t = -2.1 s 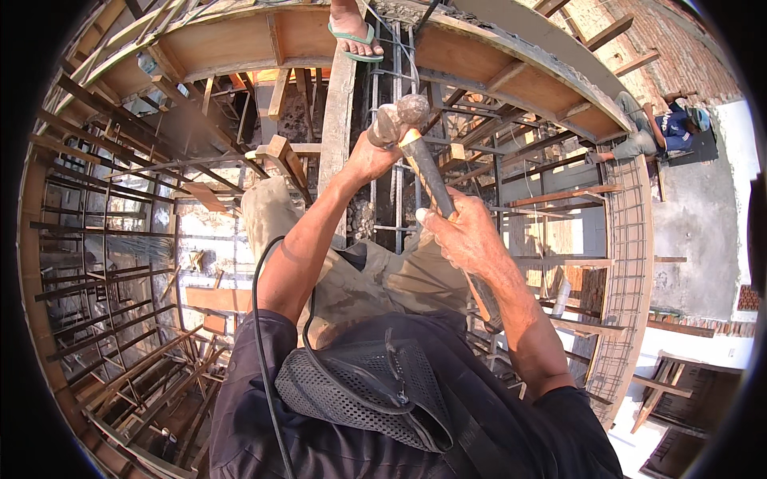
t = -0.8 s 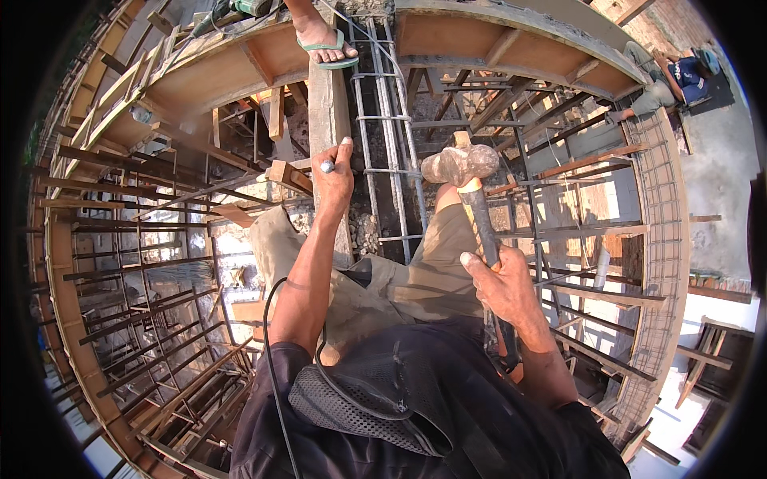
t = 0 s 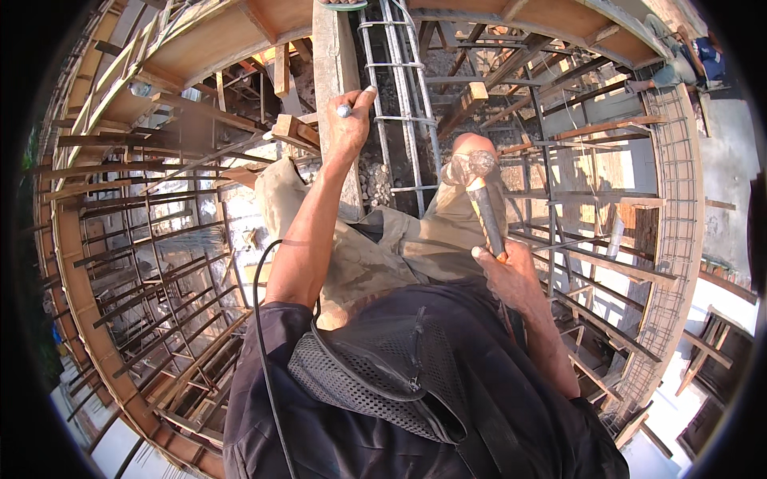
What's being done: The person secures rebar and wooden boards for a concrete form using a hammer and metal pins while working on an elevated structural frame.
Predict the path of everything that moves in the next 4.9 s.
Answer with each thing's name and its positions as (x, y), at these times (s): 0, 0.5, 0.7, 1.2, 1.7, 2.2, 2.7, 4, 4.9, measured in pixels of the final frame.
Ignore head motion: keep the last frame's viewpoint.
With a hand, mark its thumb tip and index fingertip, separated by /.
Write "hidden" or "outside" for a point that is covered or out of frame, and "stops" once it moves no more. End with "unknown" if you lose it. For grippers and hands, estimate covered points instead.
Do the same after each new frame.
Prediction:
hammer with black and orange handle: (487, 216) (474, 222) (470, 215) (471, 234) (454, 238) (456, 229) (456, 228) (596, 168) (590, 178)
steel chisel: (346, 117) (330, 67) (329, 58) (392, 186) (327, 118) (330, 92) (296, 45) (435, 105) (439, 104)
left hand: (367, 88)/(354, 114) (338, 36)/(336, 51) (336, 32)/(336, 45) (421, 166)/(401, 188) (332, 83)/(328, 117) (338, 42)/(329, 85) outside/(276, 25) (477, 91)/(469, 92) (477, 100)/(465, 95)
right hand: (477, 251)/(491, 268) (471, 257)/(486, 272) (470, 252)/(484, 265) (468, 265)/(481, 273) (456, 266)/(472, 269) (457, 259)/(472, 267) (457, 255)/(472, 267) (559, 187)/(568, 210) (536, 190)/(549, 212)

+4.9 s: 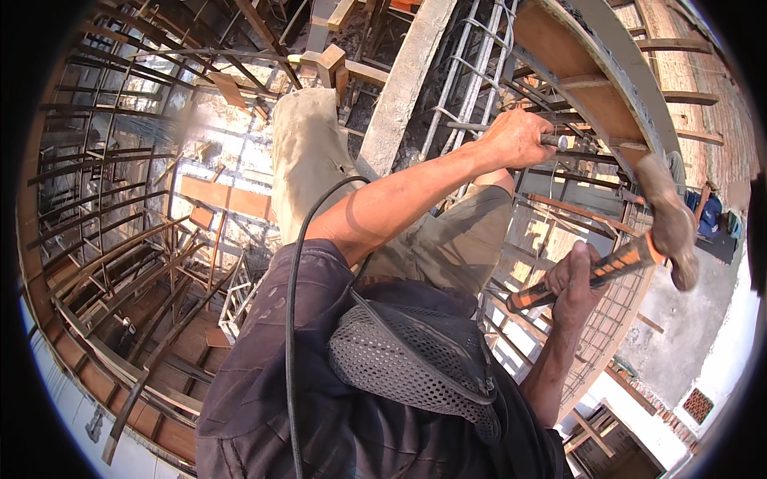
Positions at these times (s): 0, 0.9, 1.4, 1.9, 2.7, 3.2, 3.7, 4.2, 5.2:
hammer with black and orange handle: (616, 265) (677, 308) (572, 247) (546, 225) (642, 303) (576, 238) (677, 316) (612, 226) (698, 263)
steel chisel: (513, 134) (505, 129) (496, 132) (486, 128) (526, 169) (534, 128) (525, 107) (509, 112) (501, 102)
left hand: (548, 153)/(538, 141) (543, 148)/(539, 137) (529, 149)/(522, 139) (515, 142)/(505, 136) (602, 185)/(578, 186) (573, 137)/(559, 124) (597, 107)/(560, 110) (569, 131)/(549, 123) (561, 106)/(529, 104)
right hand: (574, 253)/(573, 274) (653, 295)/(641, 317) (547, 248)/(550, 265) (529, 240)/(532, 261) (613, 299)/(609, 318) (549, 249)/(550, 267) (661, 298)/(651, 284) (585, 233)/(582, 250) (660, 223)/(642, 242)

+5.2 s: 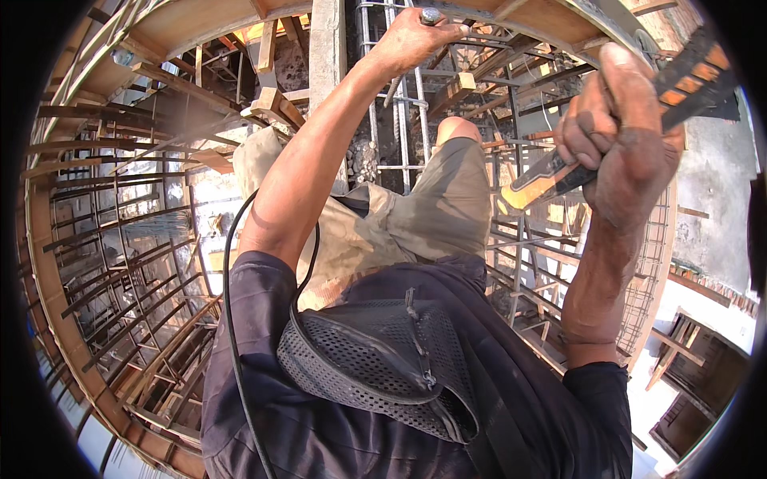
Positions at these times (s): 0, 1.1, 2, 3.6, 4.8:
hammer with black and orange handle: (671, 96) (653, 188) (495, 119) (675, 145) (657, 210)
steel chisel: (406, 60) (406, 63) (399, 76) (411, 78) (399, 74)
left hand: (464, 31)/(434, 47) (454, 43)/(422, 56) (448, 61)/(445, 48) (450, 71)/(421, 71) (436, 70)/(407, 74)
right hand: (590, 73)/(586, 109) (695, 104)/(678, 132) (473, 135)/(488, 164) unknown

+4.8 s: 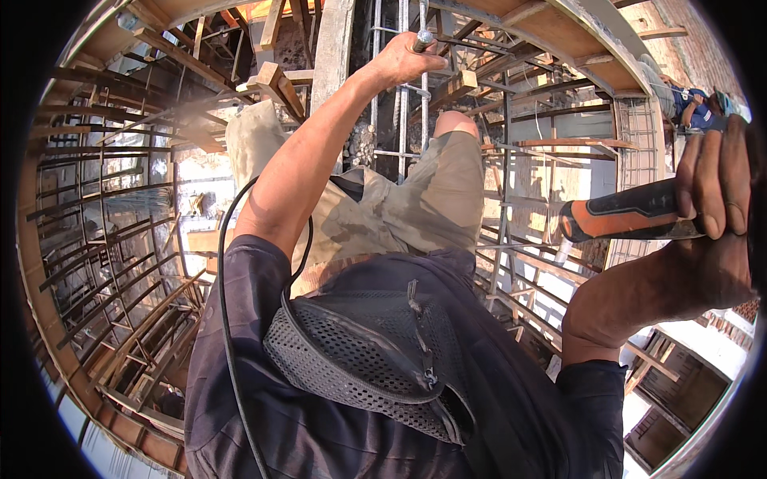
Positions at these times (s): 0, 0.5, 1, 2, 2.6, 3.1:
hammer with black and orange handle: (665, 208) (509, 110) (464, 135) (552, 235) (513, 163) (531, 191)
steel chisel: (407, 62) (408, 67) (405, 75) (490, 120) (382, 81) (400, 65)
left hand: (445, 63)/(416, 63) (446, 69)/(423, 68) (441, 79)/(431, 72) (558, 124)/(517, 135) (470, 62)/(457, 53) (440, 53)/(437, 40)

